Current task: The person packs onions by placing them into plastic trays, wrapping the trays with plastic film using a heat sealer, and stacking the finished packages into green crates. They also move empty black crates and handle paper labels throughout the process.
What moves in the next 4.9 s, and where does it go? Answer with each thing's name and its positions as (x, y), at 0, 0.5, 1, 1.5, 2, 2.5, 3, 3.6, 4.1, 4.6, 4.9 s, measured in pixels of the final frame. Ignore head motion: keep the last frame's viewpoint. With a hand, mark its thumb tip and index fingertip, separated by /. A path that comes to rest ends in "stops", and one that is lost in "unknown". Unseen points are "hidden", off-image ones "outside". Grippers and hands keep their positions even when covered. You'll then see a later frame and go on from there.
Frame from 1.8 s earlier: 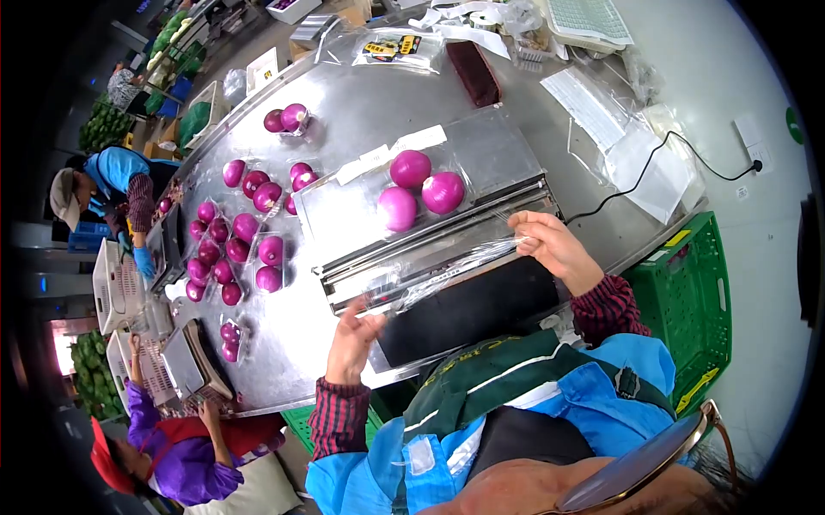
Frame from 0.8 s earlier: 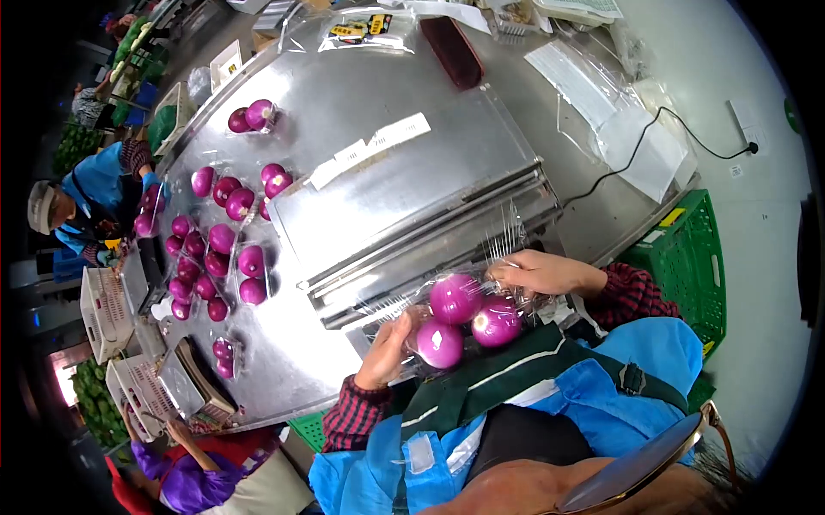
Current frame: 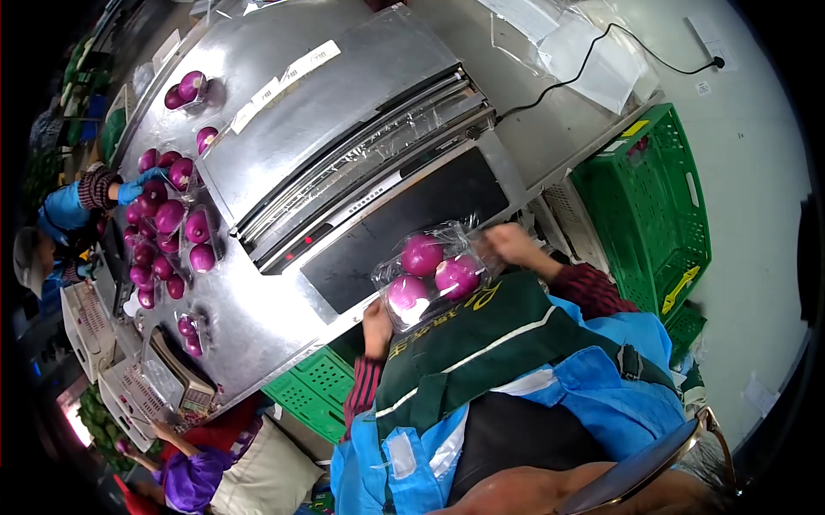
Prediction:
clear tray of three red onions: (429, 274) (449, 299) (568, 185) (661, 176) (638, 156) hidden hidden hidden (650, 172) stops
clear tray of two large red onions: hidden (150, 203) (150, 203) (150, 203) (150, 203) (150, 203) (155, 208) (217, 131) (286, 112) (286, 112) (301, 110)
clear plastic wrapping film: (367, 157) (367, 157) (367, 157) (367, 157) (367, 157) (367, 157) (367, 157) (367, 157) (346, 170) (313, 163) (316, 110)
left hand: (388, 301)/(395, 303) (397, 269)/(420, 264) (543, 195)/(544, 181) (603, 214)/(593, 198) (543, 200)/(533, 186) (212, 265)/(211, 260) (165, 221)/(175, 228) (217, 165)/(212, 155) (273, 218)/(258, 219) (172, 261)/(185, 247) (238, 108)/(249, 108)
right hand: (482, 239)/(483, 246) (480, 311)/(459, 297) (600, 232)/(588, 187) (678, 184)/(670, 182) (660, 168)/(661, 169) (259, 52)/(253, 48) (155, 175)/(148, 183) (284, 99)/(275, 79) (412, 111)/(424, 101) (392, 7)/(353, 5) (318, 46)/(317, 51)

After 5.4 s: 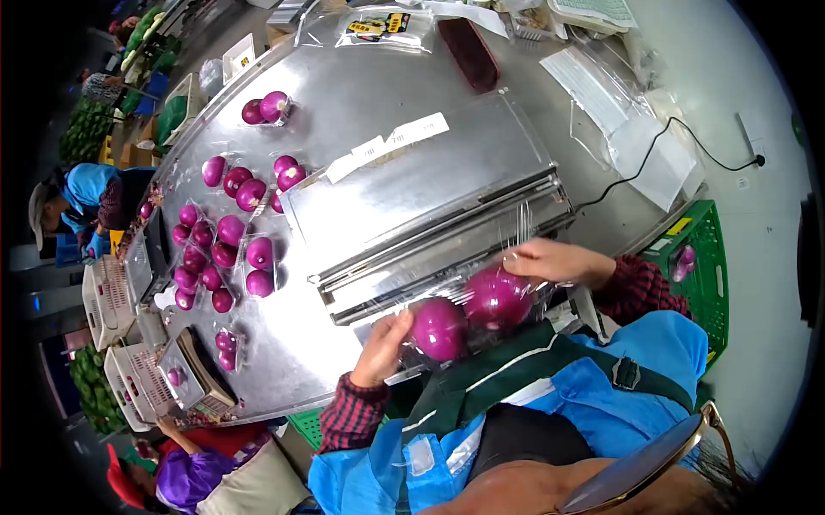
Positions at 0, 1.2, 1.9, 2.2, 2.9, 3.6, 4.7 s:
clear tray of two large red onions: (469, 313) (488, 352) (529, 337) (672, 293) (680, 292) hidden hidden
clear plastic wrapping film: (460, 291) (439, 237) stops
left hand: (405, 307)/(425, 305) (490, 368)/(490, 352) (489, 343)/(518, 330) (649, 345)/(646, 314) (598, 306)/(584, 300) (271, 257)/(273, 253) (428, 245)/(418, 216)
right hand: (503, 263)/(499, 274) (517, 356)/(510, 354) (595, 360)/(582, 303) (704, 308)/(690, 286) (689, 295)/(693, 291) (335, 125)/(328, 123) (347, 151)/(342, 152)

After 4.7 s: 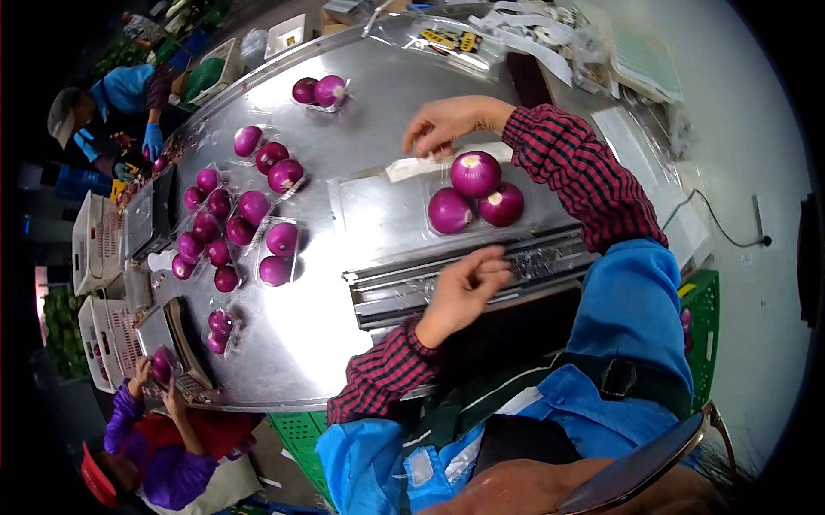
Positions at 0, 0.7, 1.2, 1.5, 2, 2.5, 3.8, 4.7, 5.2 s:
clear tray of three red onions with pale cut ends: (476, 194) (476, 194) (476, 194) (476, 194) (486, 228) (500, 338) (527, 408) (672, 378) (670, 366)
clear plastic wrapping film: (432, 278) (486, 274) (507, 308) (505, 232) (483, 222) (499, 317) (476, 263) stops
left hand: (495, 273)/(485, 242) (410, 283)/(392, 270) (434, 352)/(422, 319) (337, 289)/(354, 288) (452, 216)/(457, 213) (467, 341)/(478, 345) (536, 429)/(528, 396) (624, 362)/(617, 352) (610, 357)/(601, 344)
right hand: (428, 159)/(418, 158) (568, 236)/(577, 228) (596, 280)/(586, 277) (683, 198)/(662, 173) (544, 204)/(527, 197) (555, 323)/(544, 327) (583, 379)/(560, 388) (692, 389)/(687, 384) (680, 371)/(684, 373)

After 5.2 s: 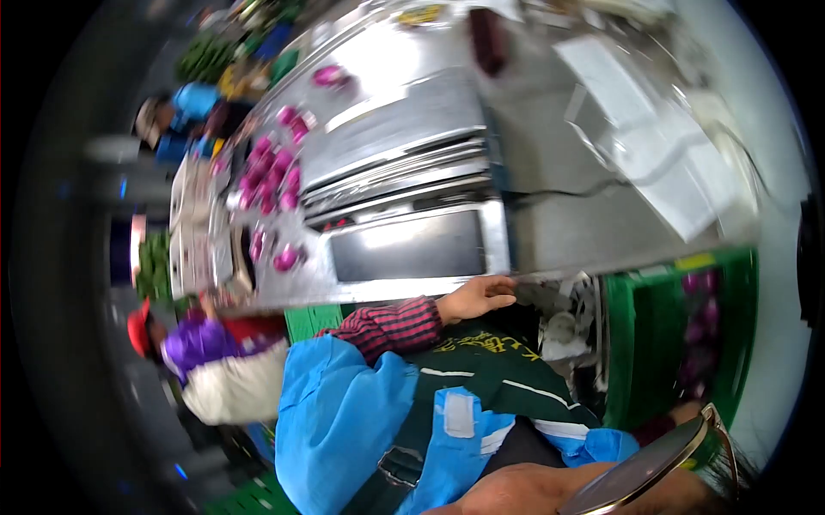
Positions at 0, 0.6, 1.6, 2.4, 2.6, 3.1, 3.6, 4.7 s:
clear tray with one dark and one light onion: (286, 259) (286, 259) (323, 149) (323, 139) (323, 139) (328, 135) (354, 228) (379, 287)
clear plastic wrapping film: (400, 188) (400, 188) (400, 188) (385, 211) (336, 170) (385, 154) (394, 228) (383, 190)
left hand: (508, 297)/(511, 282) (282, 281)/(271, 283) (313, 173)/(315, 149) (306, 227)/(318, 214) (243, 194)/(258, 197) (321, 141)/(340, 138) (342, 223)/(361, 232) (385, 305)/(395, 297)
right hand: (698, 397)/(703, 402) (288, 249)/(286, 243) (371, 149)/(375, 128) (395, 167)/(391, 165) (336, 108)/(326, 103) (376, 113)/(386, 119) (391, 209)/(400, 228) (397, 296)/(396, 295)

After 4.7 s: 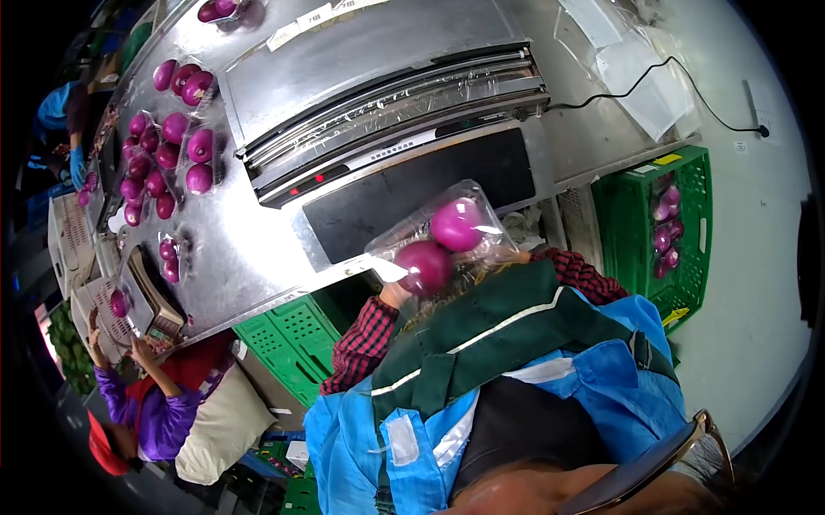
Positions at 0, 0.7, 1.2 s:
clear tray with one dark and one light onion: (440, 247) (466, 263) (609, 178)
left hand: (434, 267)/(438, 252) (388, 250)/(423, 237) (524, 160)/(514, 124)
right hand: (460, 251)/(451, 250) (522, 212)/(482, 198) (614, 180)/(586, 166)

